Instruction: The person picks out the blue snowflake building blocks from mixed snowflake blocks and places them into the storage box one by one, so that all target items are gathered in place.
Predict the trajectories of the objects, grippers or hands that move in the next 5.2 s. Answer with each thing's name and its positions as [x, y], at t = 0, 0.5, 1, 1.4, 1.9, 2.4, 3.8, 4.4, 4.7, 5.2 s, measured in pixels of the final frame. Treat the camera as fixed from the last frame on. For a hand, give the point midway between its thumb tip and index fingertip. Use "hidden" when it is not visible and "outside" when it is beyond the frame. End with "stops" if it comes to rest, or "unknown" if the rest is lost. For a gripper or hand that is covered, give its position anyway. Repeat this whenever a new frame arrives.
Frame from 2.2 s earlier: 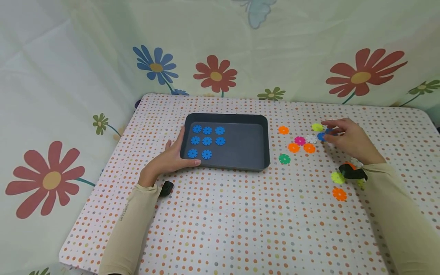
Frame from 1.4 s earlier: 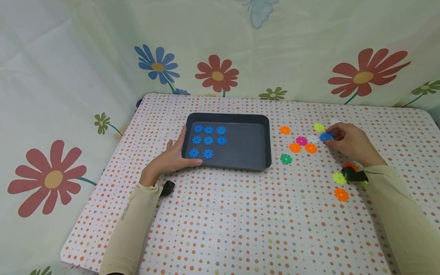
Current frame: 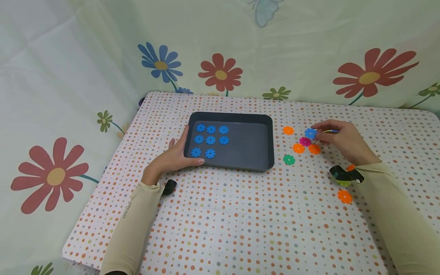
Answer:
blue snowflake block: [311, 134] [293, 134] [276, 135] [260, 137] [240, 144] [226, 149] [224, 152] stops
right hand: [322, 130] [305, 130] [288, 132] [272, 134] [252, 141] [238, 147] [237, 149] [237, 149] [242, 143] [263, 135]

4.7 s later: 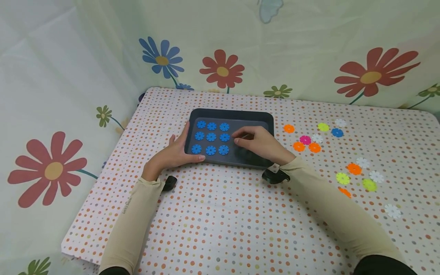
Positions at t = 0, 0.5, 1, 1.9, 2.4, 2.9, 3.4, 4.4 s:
blue snowflake block: [337, 132] [337, 132] [337, 132] [337, 132] [338, 133] [338, 133] [338, 132] [322, 130]
right hand: [243, 140] [264, 133] [289, 126] [335, 127] [348, 130] [351, 134] [351, 132] [334, 127]

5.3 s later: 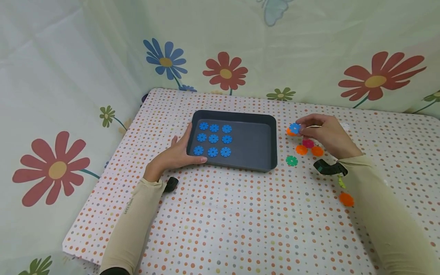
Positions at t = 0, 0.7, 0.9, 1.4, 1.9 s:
blue snowflake block: [295, 128] [270, 122] [263, 121] [249, 119] [239, 129]
right hand: [307, 126] [282, 120] [275, 119] [260, 116] [251, 126]

